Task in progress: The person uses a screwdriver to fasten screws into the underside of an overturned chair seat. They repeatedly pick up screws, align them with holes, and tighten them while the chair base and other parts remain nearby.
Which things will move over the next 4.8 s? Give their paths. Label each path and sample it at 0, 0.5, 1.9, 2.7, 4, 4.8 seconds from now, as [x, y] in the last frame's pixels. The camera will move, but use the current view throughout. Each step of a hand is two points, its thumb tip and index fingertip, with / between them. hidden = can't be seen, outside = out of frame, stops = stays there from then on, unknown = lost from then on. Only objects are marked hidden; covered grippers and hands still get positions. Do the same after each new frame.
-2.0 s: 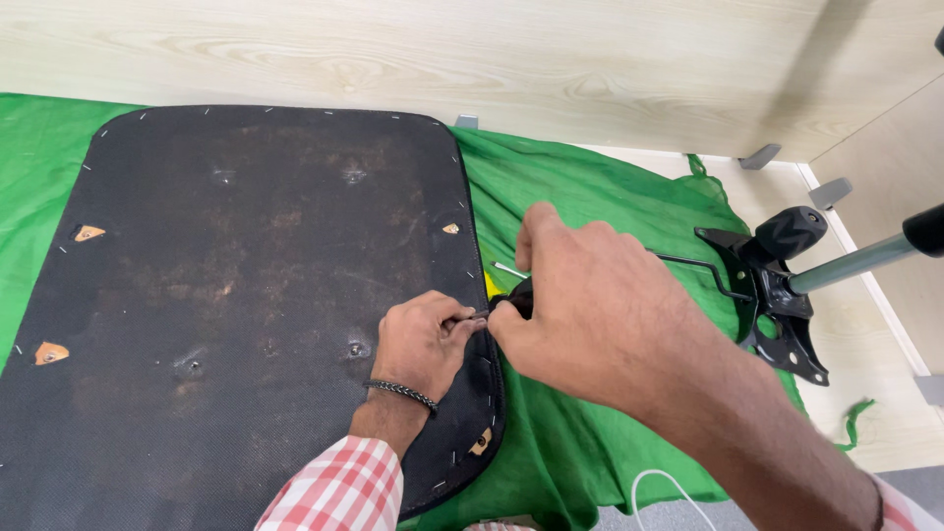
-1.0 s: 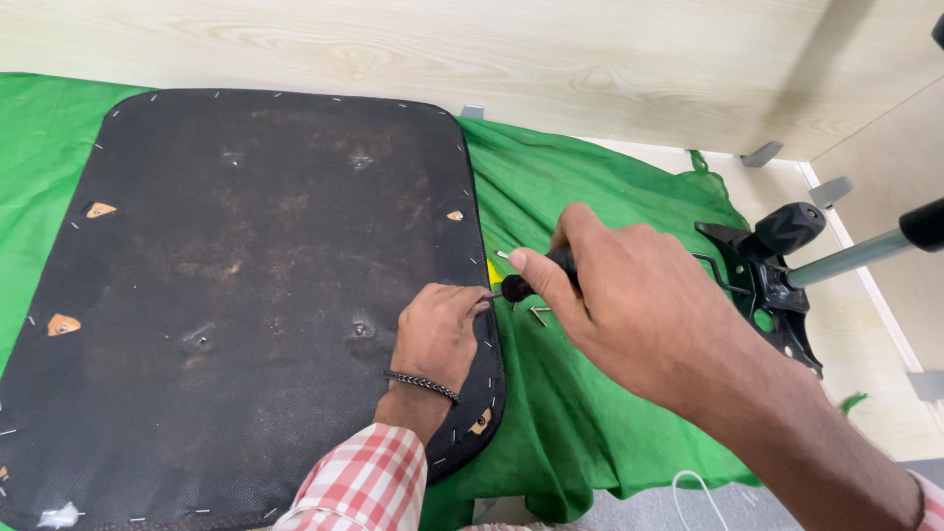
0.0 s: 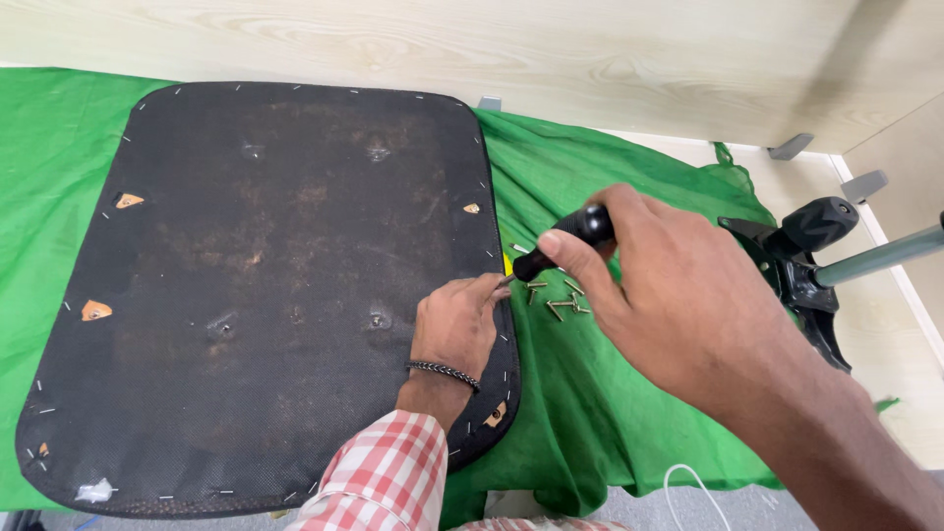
black-handled screwdriver: [563, 240] [573, 264] [559, 262] [555, 259] [528, 249] [552, 253]
right hand: [548, 240]/[608, 243] [546, 275]/[578, 240] [550, 285]/[561, 232] [545, 276]/[555, 227] [538, 276]/[527, 205] [556, 277]/[547, 210]

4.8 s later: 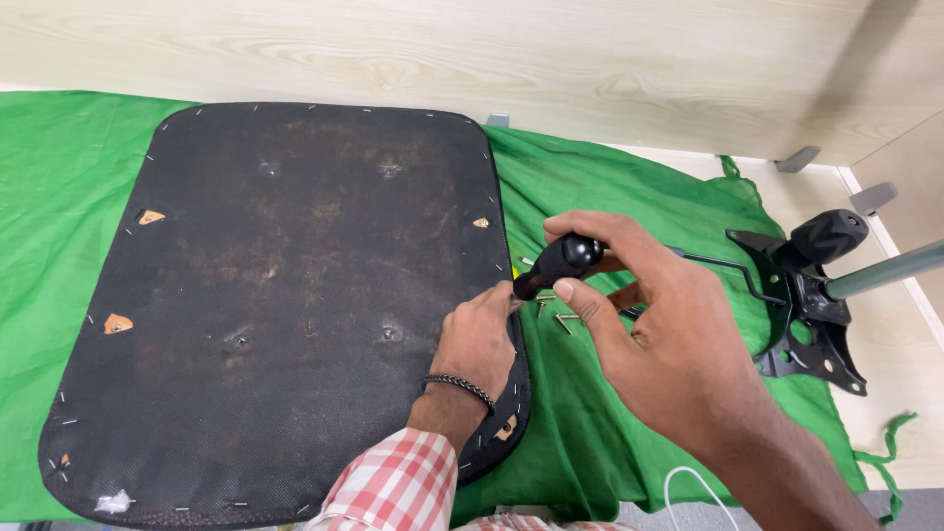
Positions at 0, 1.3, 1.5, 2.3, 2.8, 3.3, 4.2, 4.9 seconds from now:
right hand: [561, 288]/[551, 222] [547, 268]/[551, 209] [553, 270]/[531, 214] [556, 280]/[532, 221] [557, 281]/[542, 223] [547, 277]/[551, 229] [553, 281]/[540, 224] [548, 271]/[554, 231]

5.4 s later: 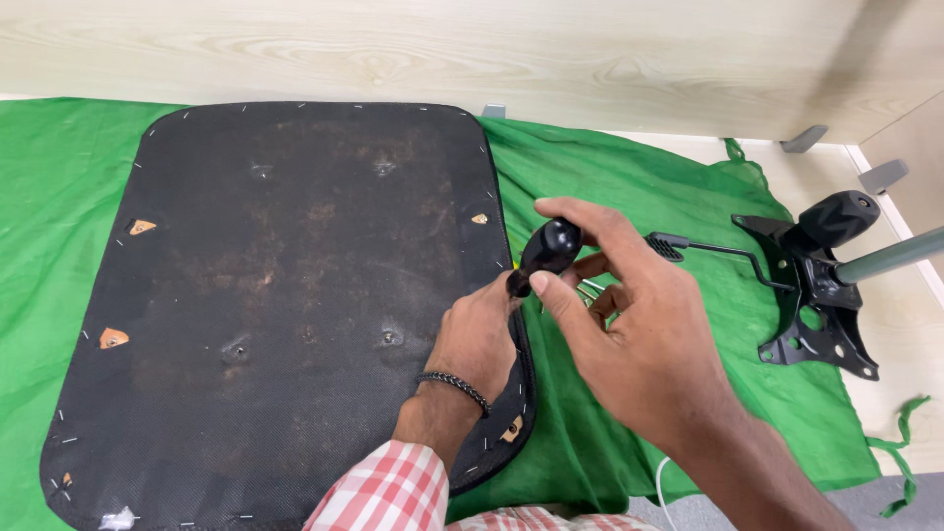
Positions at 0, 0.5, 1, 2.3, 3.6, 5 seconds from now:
black-handled screwdriver: [544, 254] [560, 268] [566, 275] [567, 279] [556, 257] [562, 271]
right hand: [539, 285]/[543, 210] [546, 289]/[538, 219] [545, 290]/[546, 239] [552, 299]/[534, 244] [553, 285]/[537, 222] [561, 301]/[539, 236]

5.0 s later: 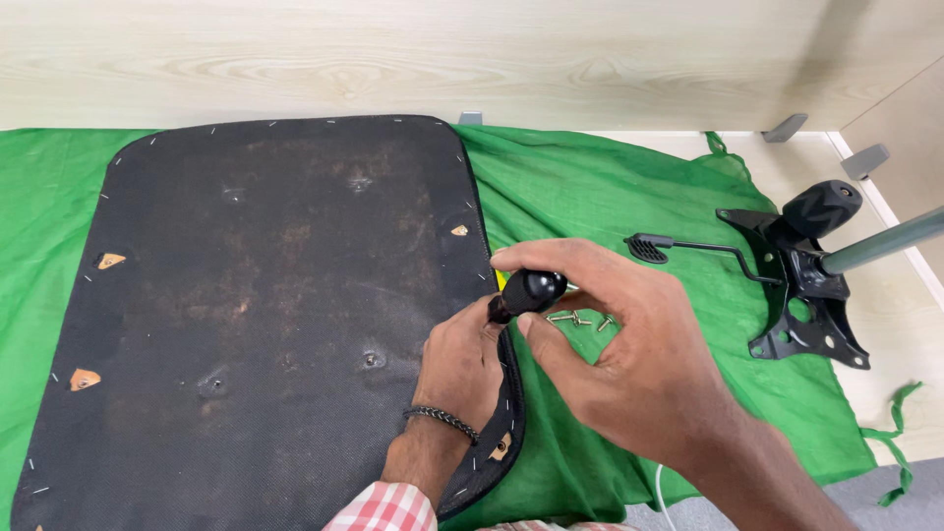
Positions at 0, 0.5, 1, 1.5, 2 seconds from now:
black-handled screwdriver: [527, 294] [532, 279] [529, 290] [529, 291] [505, 295]
left hand: [498, 314]/[509, 297] [502, 314]/[506, 302] [507, 318]/[507, 309] [508, 322]/[505, 304] [489, 321]/[499, 315]
right hand: [528, 323]/[500, 259] [521, 307]/[524, 251] [496, 312]/[511, 260] [505, 317]/[503, 264] [506, 328]/[482, 260]

